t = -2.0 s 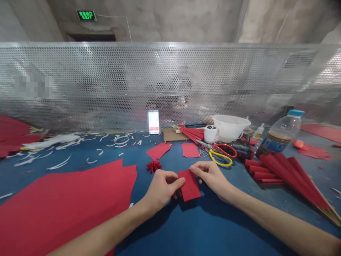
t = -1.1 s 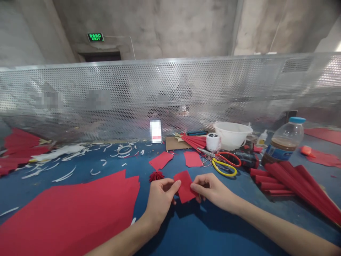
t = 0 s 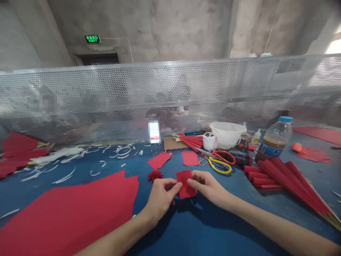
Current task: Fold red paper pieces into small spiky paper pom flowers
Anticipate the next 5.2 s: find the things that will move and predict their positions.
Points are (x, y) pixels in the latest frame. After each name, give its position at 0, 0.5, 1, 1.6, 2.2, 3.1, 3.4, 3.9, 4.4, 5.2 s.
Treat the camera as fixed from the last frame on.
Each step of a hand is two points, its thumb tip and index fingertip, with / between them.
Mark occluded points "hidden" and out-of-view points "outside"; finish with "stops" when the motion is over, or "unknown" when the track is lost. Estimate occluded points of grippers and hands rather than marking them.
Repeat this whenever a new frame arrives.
small red paper piece: (186, 184) (189, 188) (189, 192) (188, 188) (181, 186) (185, 188) (185, 187) (188, 187) (190, 187) (190, 189)
left hand: (183, 182)/(184, 190) (188, 185)/(186, 195) (189, 186)/(188, 197) (186, 183)/(188, 191) (182, 179)/(182, 188) (182, 188)/(183, 180) (182, 186)/(183, 184) (179, 182)/(181, 178) stops
right hand: (187, 180)/(189, 186) (190, 174)/(196, 187) (188, 177)/(190, 184) (189, 173)/(192, 182) (187, 191)/(184, 180) (189, 184)/(186, 170) (192, 179)/(191, 175) (186, 181)/(187, 190) (188, 178)/(189, 188) (188, 176)/(191, 187)

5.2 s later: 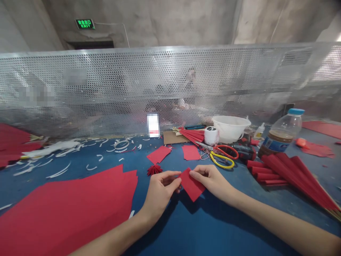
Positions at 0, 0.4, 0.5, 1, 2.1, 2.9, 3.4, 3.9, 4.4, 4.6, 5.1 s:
small red paper piece: (192, 185) (189, 197) (190, 201) (181, 197) (184, 194) (188, 190) (189, 183) (186, 188) (190, 189) (190, 190) (187, 188)
left hand: (182, 179)/(183, 173) (185, 180)/(187, 180) (187, 183)/(189, 187) (178, 177)/(176, 185) (187, 180)/(178, 197) (188, 181)/(190, 185) (184, 179)/(182, 171) (181, 175)/(182, 174) (184, 181)/(184, 177) (185, 181)/(183, 179) (183, 176)/(183, 182)
right hand: (190, 172)/(193, 183) (187, 185)/(196, 197) (187, 190)/(196, 201) (193, 171)/(190, 180) (188, 196)/(183, 171) (194, 177)/(195, 178) (191, 176)/(189, 182) (189, 179)/(194, 190) (191, 174)/(195, 187) (192, 174)/(191, 185) (190, 177)/(192, 188)

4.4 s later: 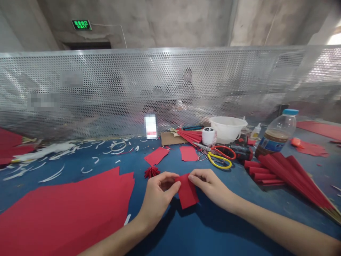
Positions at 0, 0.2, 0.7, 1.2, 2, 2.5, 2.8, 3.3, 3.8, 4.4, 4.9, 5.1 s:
small red paper piece: (187, 191) (187, 192) (185, 190) (180, 184) (188, 185) (189, 193) (186, 187) (186, 200) (186, 206) (185, 206) stops
left hand: (181, 182)/(181, 179) (182, 183)/(180, 181) (180, 178)/(180, 184) (177, 175)/(177, 182) (184, 180)/(188, 186) (185, 181)/(187, 200) (183, 180)/(184, 185) (185, 185)/(184, 192) (184, 189)/(188, 197) (183, 189)/(186, 197) (183, 187)/(188, 195) (183, 185)/(186, 194)
right hand: (188, 176)/(192, 189) (189, 176)/(189, 186) (187, 179)/(190, 190) (187, 184)/(190, 194) (189, 172)/(183, 178) (187, 186)/(182, 180) (189, 176)/(188, 173) (187, 188)/(189, 191) (187, 191)/(186, 194) stops

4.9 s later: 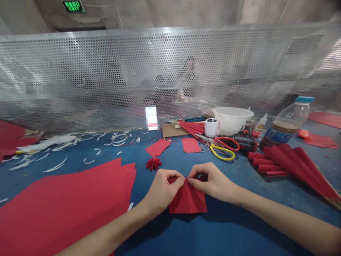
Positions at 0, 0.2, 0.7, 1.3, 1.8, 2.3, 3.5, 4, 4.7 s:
small red paper piece: (186, 196) (185, 194) (185, 192) (185, 193) (183, 191) (183, 189) (179, 186) (178, 182) (176, 180)

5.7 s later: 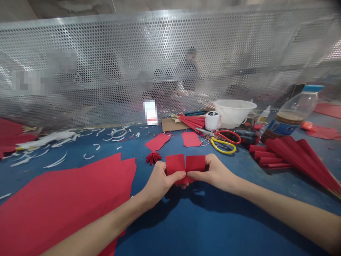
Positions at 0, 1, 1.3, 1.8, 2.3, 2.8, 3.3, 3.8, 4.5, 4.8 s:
small red paper piece: (176, 167) (175, 164) (176, 165) (176, 163) (175, 163) (174, 162) (175, 163) (174, 164) (191, 191) (189, 186)
small red paper piece: (196, 166) (195, 163) (197, 165) (197, 164) (195, 162) (198, 162) (199, 165) (201, 164) (205, 160) (200, 144)
left hand: (188, 172)/(190, 179) (188, 171)/(189, 177) (188, 172)/(190, 179) (186, 171)/(189, 179) (186, 169)/(188, 179) (187, 169)/(188, 179) (188, 172)/(189, 180) (185, 170)/(184, 182) (196, 189)/(192, 196) (196, 183)/(193, 187)
right hand: (189, 176)/(185, 180) (190, 173)/(188, 179) (188, 176)/(189, 183) (189, 177)/(188, 183) (189, 176)/(187, 182) (190, 174)/(188, 179) (188, 177)/(187, 183) (190, 163)/(192, 169) (197, 156)/(197, 160) (204, 140)/(208, 126)

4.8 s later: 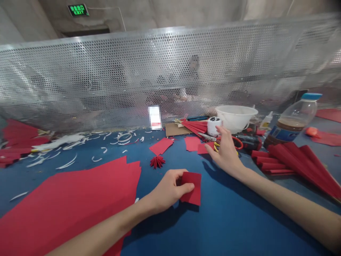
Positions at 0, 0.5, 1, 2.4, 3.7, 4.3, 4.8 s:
small red paper piece: (192, 188) (189, 173) (192, 170) (186, 172) (189, 178) stops
left hand: (199, 186)/(195, 189) (193, 177)/(194, 173) (190, 173)/(190, 177) (185, 166)/(188, 172) (190, 174)/(190, 174) (191, 175)/(192, 178) (192, 175)/(192, 182)
right hand: (206, 145)/(210, 131) (191, 170)/(194, 172) (193, 165)/(196, 165) (194, 171)/(192, 164) (189, 173)/(191, 183) (190, 171)/(193, 178) (190, 171)/(196, 179)

